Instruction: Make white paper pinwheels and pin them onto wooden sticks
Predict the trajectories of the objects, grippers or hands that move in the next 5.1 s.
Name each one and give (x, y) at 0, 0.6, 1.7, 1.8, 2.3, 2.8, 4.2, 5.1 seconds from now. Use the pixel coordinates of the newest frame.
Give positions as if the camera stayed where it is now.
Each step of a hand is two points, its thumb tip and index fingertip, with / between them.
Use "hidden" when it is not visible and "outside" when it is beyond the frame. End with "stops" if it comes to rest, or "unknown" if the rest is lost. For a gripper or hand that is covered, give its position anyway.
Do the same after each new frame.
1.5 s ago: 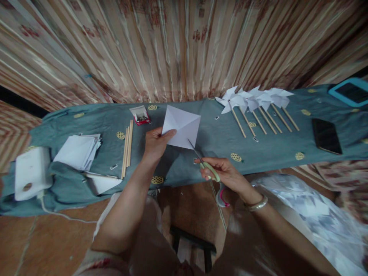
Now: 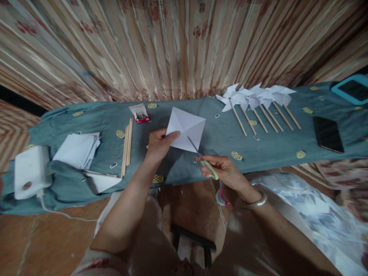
white paper square: (186, 129) (187, 130) (178, 125) (186, 133) (199, 147) (189, 132) (174, 126) (174, 126)
green-handled scissors: (204, 160) (203, 160) (221, 151) (231, 140) (221, 136) (213, 132) (195, 161) (194, 161)
left hand: (182, 133)/(180, 133) (182, 135)/(180, 137) (175, 130)/(173, 130) (181, 135)/(179, 136) (192, 140)/(192, 142) (197, 142)/(192, 138) (180, 132)/(176, 132) (179, 132)/(174, 131)
right hand: (200, 169)/(195, 161) (200, 169)/(196, 161) (214, 161)/(211, 154) (219, 150)/(220, 141) (210, 147)/(213, 138) (199, 139)/(205, 133) (189, 172)/(187, 167) (188, 172)/(188, 165)

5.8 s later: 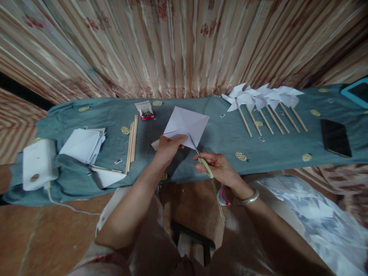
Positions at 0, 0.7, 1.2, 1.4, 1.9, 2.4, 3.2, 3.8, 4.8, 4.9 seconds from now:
white paper square: (186, 127) (187, 128) (188, 127) (187, 127) (186, 128) (181, 122) (206, 130) (187, 124) (184, 121) (184, 122)
green-handled scissors: (201, 158) (201, 157) (200, 157) (200, 157) (199, 158) (214, 150) (233, 133) (216, 142) (205, 160) (205, 160)
left hand: (189, 137)/(185, 137) (190, 138)/(185, 138) (190, 138)/(186, 138) (190, 139)/(186, 138) (188, 135)/(183, 136) (182, 130)/(179, 126) (200, 137)/(199, 139) (185, 126)/(183, 126) (181, 123)/(180, 125) (182, 123)/(180, 125)
right hand: (195, 167)/(193, 162) (194, 168)/(194, 162) (193, 168)/(194, 162) (193, 168)/(194, 162) (192, 169)/(192, 163) (207, 157)/(206, 155) (218, 135)/(222, 135) (207, 145)/(206, 145) (199, 168)/(196, 166) (199, 169)/(196, 166)

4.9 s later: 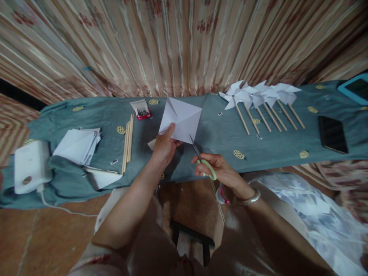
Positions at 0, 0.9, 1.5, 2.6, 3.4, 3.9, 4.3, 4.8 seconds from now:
white paper square: (181, 120) (181, 121) (181, 121) (184, 124) (185, 125) stops
left hand: (178, 122)/(176, 124) (178, 122)/(176, 125) (178, 122)/(176, 124) (180, 125)/(179, 126) (182, 125)/(181, 129) stops

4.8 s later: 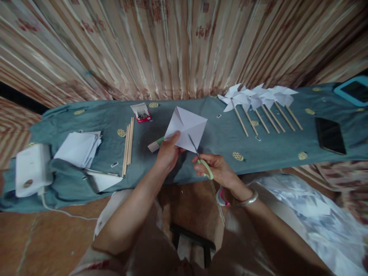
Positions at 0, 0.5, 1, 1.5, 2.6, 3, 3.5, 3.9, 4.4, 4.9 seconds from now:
white paper square: (186, 129) (186, 129) (186, 129) (186, 129) (175, 123) (187, 134) (196, 146) (195, 137) (187, 132) (177, 120)
green-handled scissors: (201, 159) (200, 159) (200, 159) (200, 158) (207, 161) (228, 138) (225, 137) (223, 135) (213, 134) (203, 143)
left hand: (182, 130)/(182, 134) (182, 130)/(182, 134) (183, 131)/(183, 134) (183, 131)/(182, 134) (173, 126)/(169, 124) (184, 134)/(182, 133) (193, 144)/(192, 142) (186, 133)/(195, 134) (195, 142)/(190, 140) (179, 130)/(175, 134)
right hand: (192, 168)/(193, 164) (193, 167)/(194, 164) (193, 167)/(194, 164) (191, 168)/(194, 165) (201, 170)/(201, 168) (214, 144)/(218, 141) (209, 145)/(215, 139) (206, 141)/(214, 137) (197, 139)/(204, 136) (190, 147)/(193, 146)

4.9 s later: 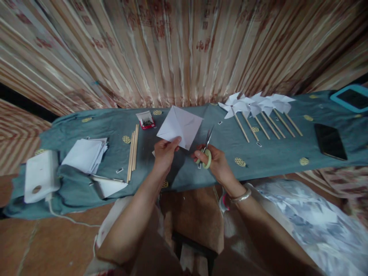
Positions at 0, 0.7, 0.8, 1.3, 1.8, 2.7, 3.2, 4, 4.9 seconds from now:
green-handled scissors: (206, 150) (193, 164) (192, 163) (194, 163) (194, 163) (194, 162) stops
right hand: (193, 153)/(196, 152) (184, 169)/(186, 172) (184, 169)/(186, 172) (185, 169)/(188, 171) (186, 169)/(188, 171) (185, 170)/(189, 170) (185, 168)/(189, 168) stops

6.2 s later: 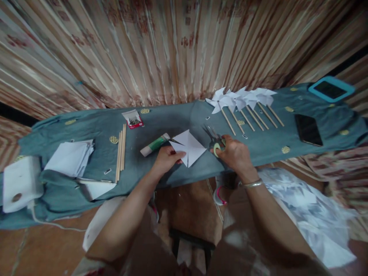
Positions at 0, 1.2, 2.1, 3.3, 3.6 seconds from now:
green and white glue stick: (155, 145) (155, 145) (175, 148) (196, 139) (204, 135)
white glue stick cap: (145, 152) (145, 152) (167, 161) (158, 142) (158, 141)
left hand: (186, 153)/(183, 155) (186, 167)/(187, 154) (170, 154)/(172, 157) (157, 147)/(159, 132) (180, 161)/(184, 151)
right hand: (214, 149)/(223, 138) (193, 157)/(186, 150) (179, 155)/(175, 149) (195, 142)/(193, 141) (201, 133)/(199, 137)

